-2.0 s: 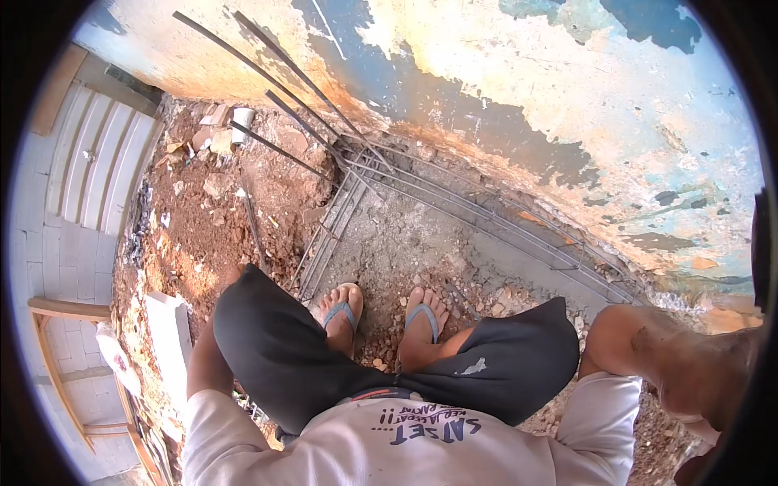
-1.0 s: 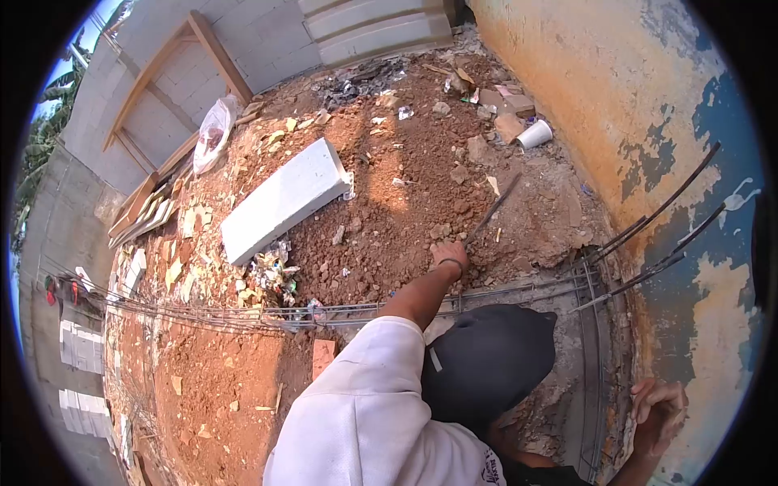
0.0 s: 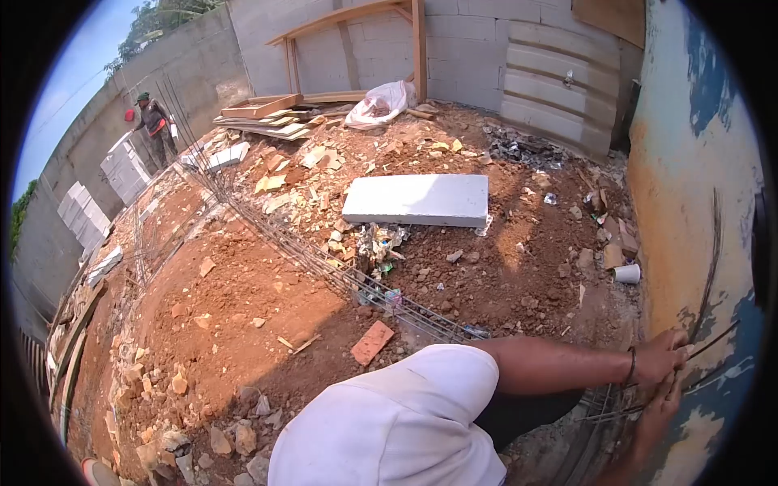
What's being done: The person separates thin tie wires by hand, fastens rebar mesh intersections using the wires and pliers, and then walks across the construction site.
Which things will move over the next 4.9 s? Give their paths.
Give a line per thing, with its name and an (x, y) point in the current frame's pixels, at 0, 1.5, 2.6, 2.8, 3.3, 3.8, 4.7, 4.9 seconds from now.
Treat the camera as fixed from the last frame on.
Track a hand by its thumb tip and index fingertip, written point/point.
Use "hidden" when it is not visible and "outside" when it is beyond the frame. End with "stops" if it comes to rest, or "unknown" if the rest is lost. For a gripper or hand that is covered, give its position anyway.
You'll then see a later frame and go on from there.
bundle of thin tie wires: (694, 334) (661, 353) (550, 290) stops
single thin tie wire: hidden hidden (686, 430) (683, 449) hidden hidden hidden hidden
left hand: (684, 340)/(683, 342) (673, 311)/(678, 317) (716, 381)/(718, 383) (703, 396)/(705, 397) (649, 475)/(644, 480) outside (663, 474)/outside (661, 480)/outside
right hand: (675, 370)/(674, 363) (641, 445)/(641, 448) (664, 469)/(659, 474) (669, 485)/outside unknown

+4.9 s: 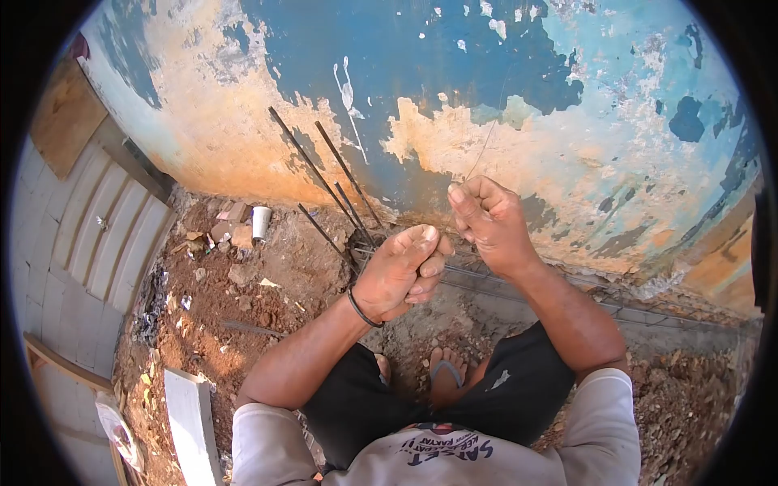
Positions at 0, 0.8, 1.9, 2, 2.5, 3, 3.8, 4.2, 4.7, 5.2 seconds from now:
single thin tie wire: (458, 191) (452, 198) (429, 213) (428, 214) (436, 218) (439, 217) (434, 217) (443, 217) (440, 228) (438, 245)
left hand: (430, 227)/(447, 251) (422, 221)/(432, 228) (423, 215)/(433, 217) (423, 216)/(435, 218) (429, 219)/(443, 225) (431, 223)/(443, 226) (427, 221)/(437, 226) (436, 223)/(444, 231) (429, 230)/(437, 243) (431, 248)/(438, 269)
right hand: (456, 190)/(456, 210) (464, 198)/(462, 194) (437, 215)/(435, 216) (436, 215)/(434, 215) (445, 214)/(441, 215) (442, 210)/(441, 214) (441, 213)/(440, 218) (450, 207)/(447, 211) (448, 216)/(439, 219) (446, 236)/(440, 242)

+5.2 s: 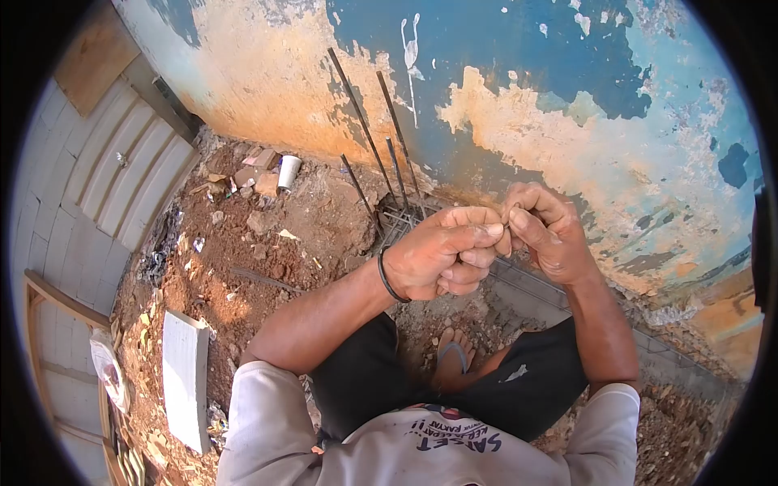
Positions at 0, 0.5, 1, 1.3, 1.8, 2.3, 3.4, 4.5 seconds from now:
single thin tie wire: (506, 222) (470, 209) (476, 239) (476, 232) (477, 221) (477, 208) (518, 236) (513, 272)
left hand: (498, 224)/(501, 247) (458, 209)/(458, 228) (439, 248)/(451, 252) (412, 244)/(446, 221) (408, 359)/(473, 350) (433, 196)/(449, 205) (496, 238)/(488, 252) (522, 252)/(502, 259)
right hand: (516, 214)/(506, 219) (498, 219)/(488, 206) (513, 238)/(505, 228) (537, 200)/(535, 189) (525, 196)/(524, 186) (524, 219)/(511, 199) (559, 246)/(549, 235) (512, 283)/(514, 285)

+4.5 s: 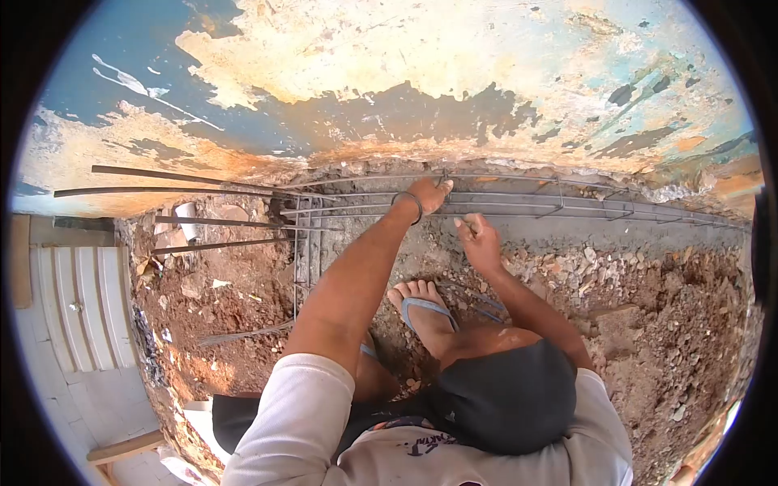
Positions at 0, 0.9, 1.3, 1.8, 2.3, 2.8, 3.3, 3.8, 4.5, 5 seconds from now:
single thin tie wire: (452, 211) (433, 208) (451, 212) (471, 192) (452, 227) (450, 228) (449, 230) (447, 208) stops
left hand: (453, 181)/(433, 199) (439, 162)/(439, 191) (454, 180)/(438, 201) (454, 179)/(440, 199) (455, 183)/(436, 197) (454, 183)/(433, 200) (453, 190)/(432, 198) (447, 184)/(430, 195) (440, 193)/(442, 194) (441, 190)/(444, 191)
right hand: (456, 227)/(461, 227) (436, 216)/(434, 220) (453, 211)/(452, 215) (492, 196)/(490, 204) (459, 245)/(471, 250) (508, 233)/(508, 246) (452, 237)/(450, 247) (452, 215)/(447, 228) (450, 207)/(445, 223) (449, 207)/(445, 223)

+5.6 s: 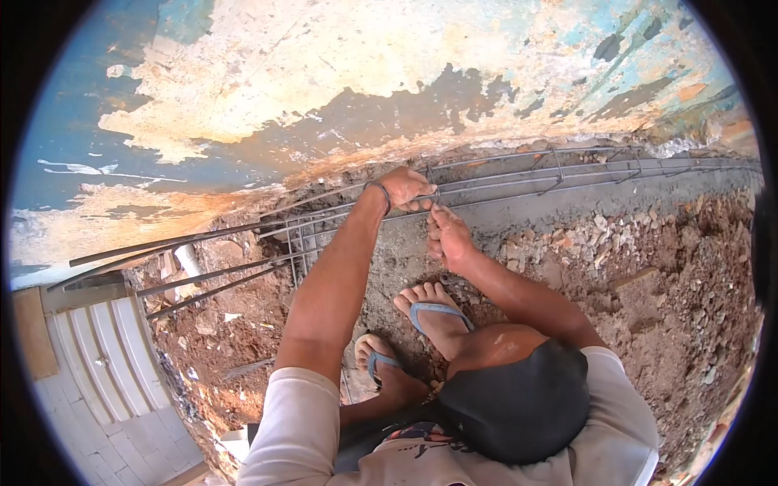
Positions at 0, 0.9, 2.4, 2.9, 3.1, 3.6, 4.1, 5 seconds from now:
single thin tie wire: (434, 200) (442, 185) (443, 187) (445, 191) (439, 190) (439, 191) (439, 192) (432, 199)
blue-handled pliers: (480, 294) (480, 294) (480, 294) (480, 294) (480, 294) (483, 293) (491, 222) (452, 223)
right hand: (435, 208)/(432, 220) (452, 180)/(459, 181) (451, 191)/(457, 188) (458, 203)/(460, 196) (474, 281)/(475, 265) (492, 307)/(498, 286) (491, 220)/(482, 222) (473, 220)/(461, 227)

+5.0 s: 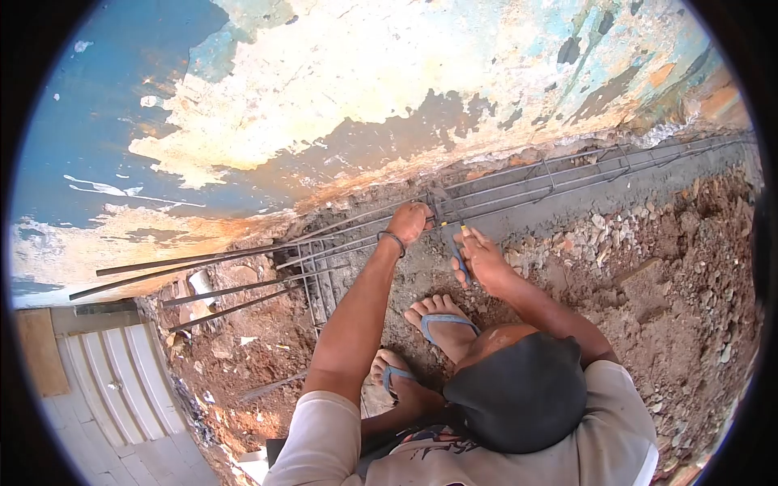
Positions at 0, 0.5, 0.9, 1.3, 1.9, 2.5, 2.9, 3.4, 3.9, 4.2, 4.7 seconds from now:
blue-handled pliers: (450, 231) (467, 223) (459, 230) (460, 228) (452, 233) (447, 234) (469, 291) stops
left hand: (425, 208)/(429, 220) (424, 208)/(431, 218) (423, 209)/(430, 216) (419, 192)/(428, 216) (408, 183)/(426, 214) (413, 183)/(428, 223) (433, 209)/(428, 219) stops
right hand: (470, 229)/(460, 237) (476, 233)/(464, 240) (470, 240)/(459, 246) (476, 230)/(465, 235) (465, 243)/(456, 250) (465, 240)/(458, 247) (482, 298)/(484, 285) (454, 238)/(455, 222) (452, 211)/(453, 206) (444, 206)/(448, 203) (449, 221)/(438, 202)

